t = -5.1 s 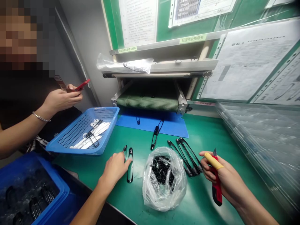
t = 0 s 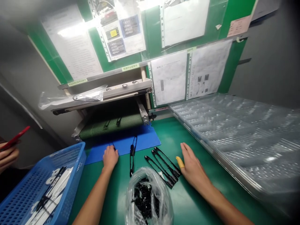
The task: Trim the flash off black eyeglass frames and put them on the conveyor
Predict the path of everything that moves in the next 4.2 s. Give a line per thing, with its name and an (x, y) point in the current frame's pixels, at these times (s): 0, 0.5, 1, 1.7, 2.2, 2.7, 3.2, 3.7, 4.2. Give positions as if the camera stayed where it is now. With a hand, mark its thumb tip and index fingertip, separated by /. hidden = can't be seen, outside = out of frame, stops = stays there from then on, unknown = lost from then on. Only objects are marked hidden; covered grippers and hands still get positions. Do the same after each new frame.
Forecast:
black plastic frame: (114, 147) (114, 156) (84, 201) (114, 177) (123, 192) (140, 187) (133, 202) (138, 206) outside
black plastic frame: (107, 123) (107, 123) (103, 123) (114, 196) (121, 195) (137, 189) (130, 203) (137, 208) outside
left hand: (119, 149)/(115, 146) (112, 163)/(111, 162) (68, 193)/(61, 187) (103, 180)/(101, 176) (112, 183)/(104, 175) (120, 187)/(120, 179) (123, 188)/(133, 210) (130, 196)/(137, 210) (126, 206)/(133, 224)
right hand: (180, 155)/(180, 143) (134, 141)/(133, 138) (99, 128)/(100, 124) (129, 218)/(120, 222) outside/(127, 216) (137, 199)/(138, 223) (132, 222)/outside (135, 217)/outside outside

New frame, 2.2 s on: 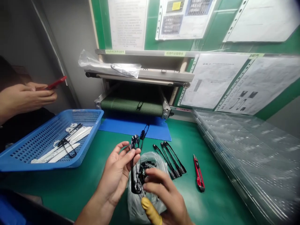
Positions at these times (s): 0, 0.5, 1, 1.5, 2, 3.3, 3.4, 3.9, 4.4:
black plastic frame: (137, 164) (155, 166) (147, 174) (151, 179) (151, 198) (164, 183) stops
black plastic frame: (134, 165) (150, 166) (142, 174) (147, 181) (149, 198) (161, 184) stops
left hand: (133, 152)/(127, 144) (144, 158)/(141, 152) (146, 160)/(151, 180) (152, 168)/(154, 182) (151, 174)/(155, 189) (164, 163)/(168, 176) (164, 162)/(168, 176) (164, 163)/(169, 179) (166, 164)/(168, 178)
right hand: (149, 196)/(147, 182) (156, 173)/(149, 191) (149, 189)/(143, 201) (150, 186)/(146, 202) (158, 199)/outside (173, 194)/outside (173, 194)/outside (172, 201)/outside (172, 190)/outside

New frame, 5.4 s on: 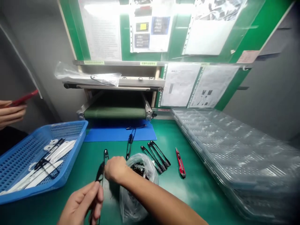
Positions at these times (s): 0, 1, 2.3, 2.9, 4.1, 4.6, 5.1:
red utility knife: (180, 163) (180, 163) (177, 157) (174, 153) (147, 182) (160, 179) (168, 184)
black plastic frame: hidden (103, 164) (91, 178) stops
black plastic frame: (105, 164) (163, 122) (164, 125) stops
black plastic frame: (129, 147) (129, 147) (129, 139) (101, 150) hidden hidden hidden
right hand: (102, 172)/(106, 169) (162, 127)/(165, 126) (177, 160)/(181, 163) (169, 147)/(166, 151) (131, 193)/(136, 196) (152, 172)/(151, 177) (168, 171)/(164, 171)

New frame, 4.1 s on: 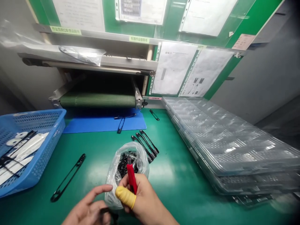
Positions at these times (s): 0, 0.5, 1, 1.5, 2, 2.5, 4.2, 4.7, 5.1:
red utility knife: (132, 178) (148, 172) (157, 175) (168, 147) (165, 148) hidden (134, 218) (124, 221) outside
black plastic frame: (121, 125) (121, 125) (121, 125) (121, 125) (113, 135) (64, 198) hidden hidden outside
right hand: (112, 193)/(120, 192) (139, 165)/(138, 169) (156, 163)/(152, 162) (164, 139)/(163, 140) (162, 145)/(160, 145) unknown

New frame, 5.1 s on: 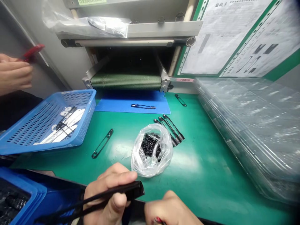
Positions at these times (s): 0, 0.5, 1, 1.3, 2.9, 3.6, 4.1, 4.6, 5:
red utility knife: (159, 221) (161, 204) (144, 201) (145, 200) (156, 181) (198, 139) (195, 135) (177, 144) (149, 152)
black plastic frame: (143, 107) (143, 107) (143, 107) (143, 107) (143, 107) (143, 107) (144, 107) (111, 133) (85, 162)
black plastic frame: (91, 203) (131, 163) (133, 179) (135, 180) hidden (179, 127) stops
left hand: (130, 191)/(134, 179) (128, 147)/(126, 176) (130, 160)/(117, 198) (133, 163)/(122, 199) unknown
right hand: outside (146, 221)/(146, 201) (145, 201)/(150, 208) (149, 201)/(153, 210) (156, 188)/(160, 199) (183, 132)/(187, 140) (191, 133)/(197, 139) (166, 145)/(163, 144) (131, 173)/(150, 158)

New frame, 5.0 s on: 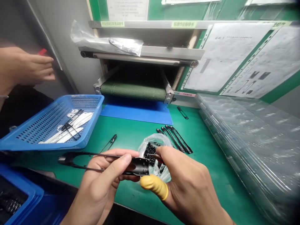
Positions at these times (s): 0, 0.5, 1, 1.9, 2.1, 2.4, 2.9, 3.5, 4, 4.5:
red utility knife: (159, 159) (159, 165) (163, 183) (168, 182) (167, 183) (166, 191) outside hidden hidden (149, 209)
black plastic frame: (104, 163) (106, 168) (87, 181) (132, 183) (133, 183) (125, 186) (107, 194) (122, 172) (131, 187) (138, 186)
left hand: (135, 156)/(130, 169) (137, 157)/(133, 171) (137, 167)/(140, 164) (146, 174)/(141, 171) (145, 174)/(141, 171) unknown
right hand: (147, 176)/(158, 165) (147, 180)/(161, 174) (145, 186)/(160, 190) (149, 195)/(166, 192) (149, 191)/(168, 194) (153, 196)/(169, 202) outside unknown

